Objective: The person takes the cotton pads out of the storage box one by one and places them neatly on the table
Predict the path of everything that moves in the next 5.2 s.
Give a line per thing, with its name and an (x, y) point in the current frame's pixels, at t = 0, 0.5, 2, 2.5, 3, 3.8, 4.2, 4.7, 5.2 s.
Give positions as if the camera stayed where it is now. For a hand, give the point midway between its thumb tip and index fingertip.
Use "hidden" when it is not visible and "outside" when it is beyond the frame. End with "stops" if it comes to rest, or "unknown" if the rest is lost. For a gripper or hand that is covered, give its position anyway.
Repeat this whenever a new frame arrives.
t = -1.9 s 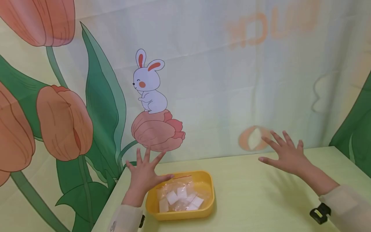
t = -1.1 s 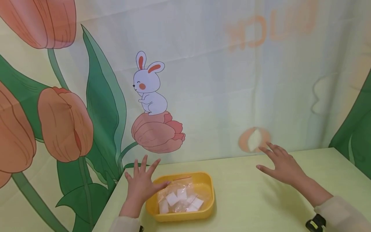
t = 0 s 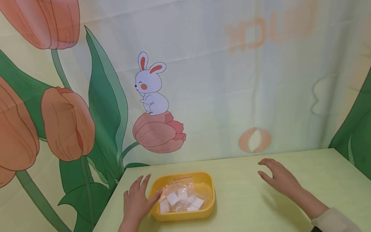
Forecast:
left hand: (155, 175) (146, 183) (147, 185) (148, 185) (148, 186) (149, 189) stops
right hand: (246, 162) (238, 168) (204, 167) (197, 168) (188, 170) (187, 176) (185, 179) (186, 181) (185, 183)

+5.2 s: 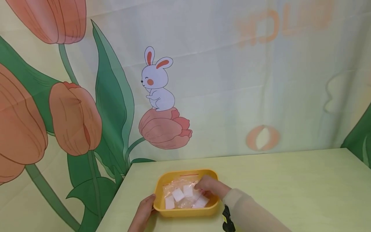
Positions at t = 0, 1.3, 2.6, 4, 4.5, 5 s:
clear zip bag with white cotton pad: (184, 193) (185, 192) (186, 188) (196, 179) (209, 174) (221, 172)
right hand: (191, 181) (190, 180) (187, 171) (195, 161) (206, 157) (217, 157)

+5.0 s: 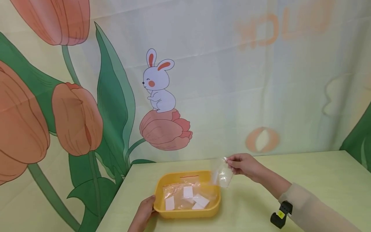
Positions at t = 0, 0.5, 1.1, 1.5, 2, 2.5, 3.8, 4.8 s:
clear zip bag with white cotton pad: (221, 173) (234, 177) (244, 184) (250, 185) (259, 186) (266, 190) (270, 196) (269, 195)
right hand: (217, 158) (228, 161) (237, 169) (243, 172) (253, 172) (262, 176) (269, 185) (270, 186)

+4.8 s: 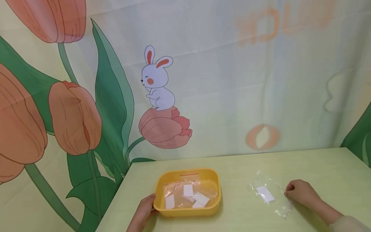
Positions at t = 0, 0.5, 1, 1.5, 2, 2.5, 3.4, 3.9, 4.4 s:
right hand: (271, 184) (271, 183) (272, 177) (272, 168) (262, 162) (250, 158) (222, 155) (209, 156) (200, 161)

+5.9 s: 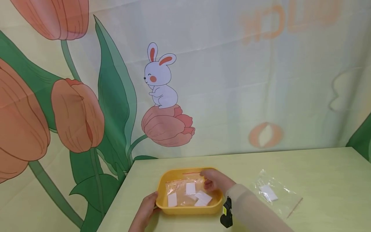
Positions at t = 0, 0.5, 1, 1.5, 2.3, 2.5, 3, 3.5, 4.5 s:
clear zip bag with white cotton pad: (192, 187) (192, 187) (188, 188) (186, 188) (186, 186) (187, 185) (187, 183) (190, 180) (208, 171)
right hand: (197, 170) (195, 174) (192, 177) (189, 176) (189, 174) (190, 173) (190, 169) (191, 167) (209, 160)

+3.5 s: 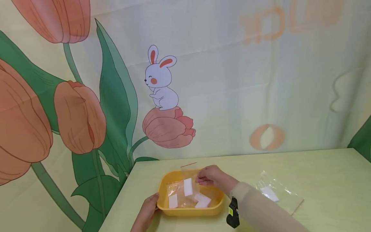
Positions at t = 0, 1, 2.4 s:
clear zip bag with white cotton pad: (191, 182) (209, 173) (250, 168)
right hand: (192, 168) (210, 162) (246, 161)

